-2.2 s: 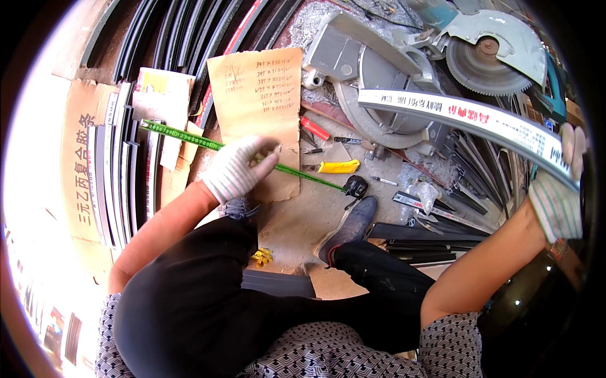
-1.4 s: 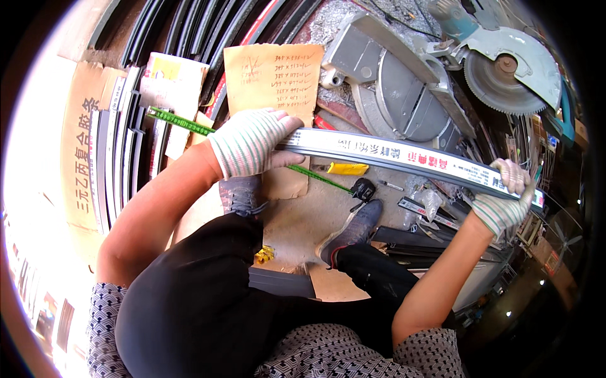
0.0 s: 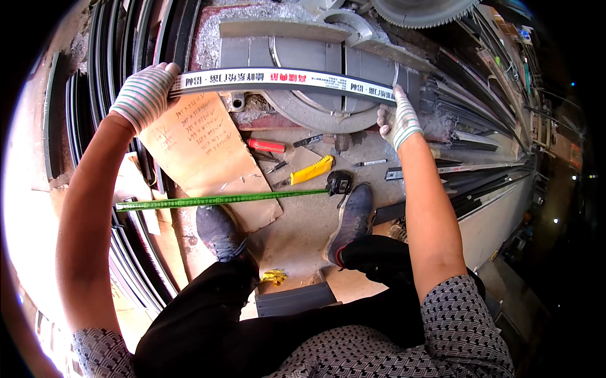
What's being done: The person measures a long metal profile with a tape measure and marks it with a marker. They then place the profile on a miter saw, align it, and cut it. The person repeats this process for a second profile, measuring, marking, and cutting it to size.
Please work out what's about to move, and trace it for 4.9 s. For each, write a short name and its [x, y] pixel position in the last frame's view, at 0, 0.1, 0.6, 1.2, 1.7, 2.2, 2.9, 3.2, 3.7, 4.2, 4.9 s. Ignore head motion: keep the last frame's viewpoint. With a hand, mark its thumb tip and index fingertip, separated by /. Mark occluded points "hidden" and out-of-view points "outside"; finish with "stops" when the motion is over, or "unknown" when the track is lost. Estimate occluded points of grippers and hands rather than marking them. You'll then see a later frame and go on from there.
long metal profile with white printed film: [279, 80] [280, 79] [277, 75] [268, 75] [272, 79] [272, 79] [276, 80] [283, 79] [298, 80] [302, 79] [305, 80]
tape measure with green blade and black case: [241, 198] [241, 198] [237, 199] [231, 199] [233, 184] [270, 88] [279, 76] [294, 76] [316, 78] [320, 77] [322, 78]
left hand: [173, 90]/[172, 77] [172, 88]/[172, 76] [173, 86]/[178, 68] [173, 89]/[180, 62] [190, 98]/[187, 62] [250, 103]/[249, 60] [229, 88]/[228, 66] [224, 88]/[224, 64] [216, 90]/[224, 64] stops
right hand: [396, 84]/[383, 106] [398, 92]/[384, 112] [337, 196]/[346, 168] [340, 198]/[340, 173] [368, 185]/[372, 160] [437, 129]/[443, 109] [436, 118]/[443, 100] [430, 115]/[436, 97] [426, 114]/[433, 95] stops

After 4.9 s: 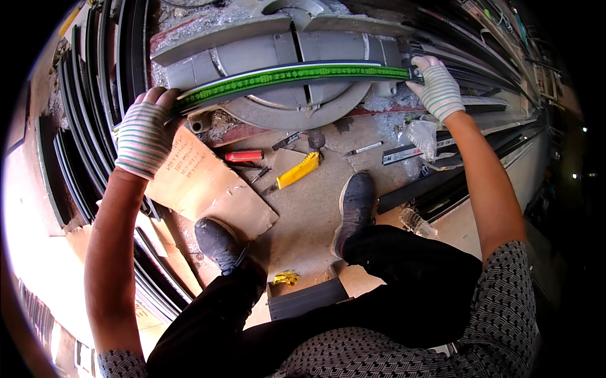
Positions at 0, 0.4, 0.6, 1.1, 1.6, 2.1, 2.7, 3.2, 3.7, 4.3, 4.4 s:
long metal profile with white printed film: [258, 83] [257, 84] [257, 84] [257, 83] [254, 84] [256, 83] [251, 83] [248, 83] [245, 84] [232, 87] [219, 90]
tape measure with green blade and black case: [274, 77] [272, 78] [272, 77] [273, 77] [270, 77] [271, 77] [265, 76] [261, 77] [258, 77] [246, 82] [239, 85]
right hand: [413, 81]/[414, 60] [412, 81]/[414, 60] [413, 81]/[414, 60] [413, 81]/[413, 59] [411, 79]/[407, 59] [405, 82]/[398, 65] [393, 76]/[383, 59] [385, 72]/[371, 56] [389, 66]/[354, 59] [396, 71]/[354, 60] [391, 72]/[356, 60]

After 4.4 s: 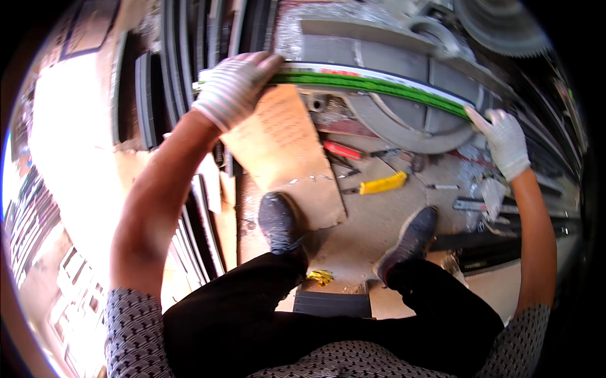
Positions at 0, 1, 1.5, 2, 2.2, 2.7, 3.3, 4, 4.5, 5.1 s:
long metal profile with white printed film: [350, 81] [346, 82] [348, 81] [344, 81] [343, 81] [347, 80] [358, 84] [373, 84] [367, 82] [367, 81]
tape measure with green blade and black case: [365, 84] [362, 77] [362, 71] [360, 70] [359, 70] [361, 69] [371, 77] [387, 80] [382, 78] [379, 80]
left hand: [273, 84]/[280, 57] [272, 83]/[280, 56] [272, 80]/[281, 54] [274, 80]/[279, 59] [275, 81]/[280, 58] [273, 79]/[282, 53] [274, 86]/[288, 51] [394, 106]/[406, 73] [385, 96]/[387, 70] [385, 96]/[387, 71]
right hand: [489, 127]/[466, 104] [491, 122]/[467, 99] [491, 120]/[467, 98] [492, 119]/[467, 98] [492, 119]/[468, 98] [491, 120]/[467, 99] [483, 118]/[457, 96] stops

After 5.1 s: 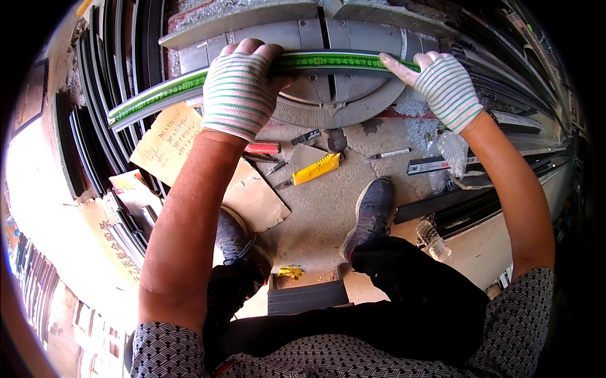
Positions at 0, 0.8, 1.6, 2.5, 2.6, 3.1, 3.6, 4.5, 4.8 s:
long metal profile with white printed film: [259, 69] [261, 68] [248, 74] stops
tape measure with green blade and black case: [282, 61] [284, 64] [275, 67] [266, 72] stops
white marker pen: [390, 153] [390, 153] [390, 153] [378, 154] [380, 153] [395, 137] [385, 99] [368, 35] [358, 36]
left hand: [284, 78]/[279, 50] [286, 76]/[284, 45] [324, 110]/[325, 59] [328, 107]/[328, 56] [328, 105]/[328, 56] [331, 106]/[330, 57] [332, 108]/[326, 58] [329, 113]/[330, 58] [330, 113]/[326, 61]
right hand: [424, 69]/[382, 55] [424, 72]/[383, 58] [424, 72]/[380, 58] [379, 147]/[381, 166] [383, 146]/[382, 165] [379, 142]/[380, 148] [370, 102]/[373, 102] [339, 44]/[336, 38] [329, 46]/[327, 40]

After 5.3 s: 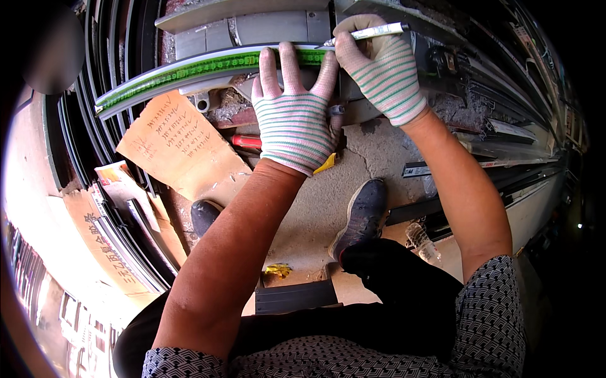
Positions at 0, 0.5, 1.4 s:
white marker pen: [367, 34] [366, 34] [405, 54]
right hand: [336, 42]/[336, 34] [334, 42]/[334, 34] [371, 56]/[371, 51]

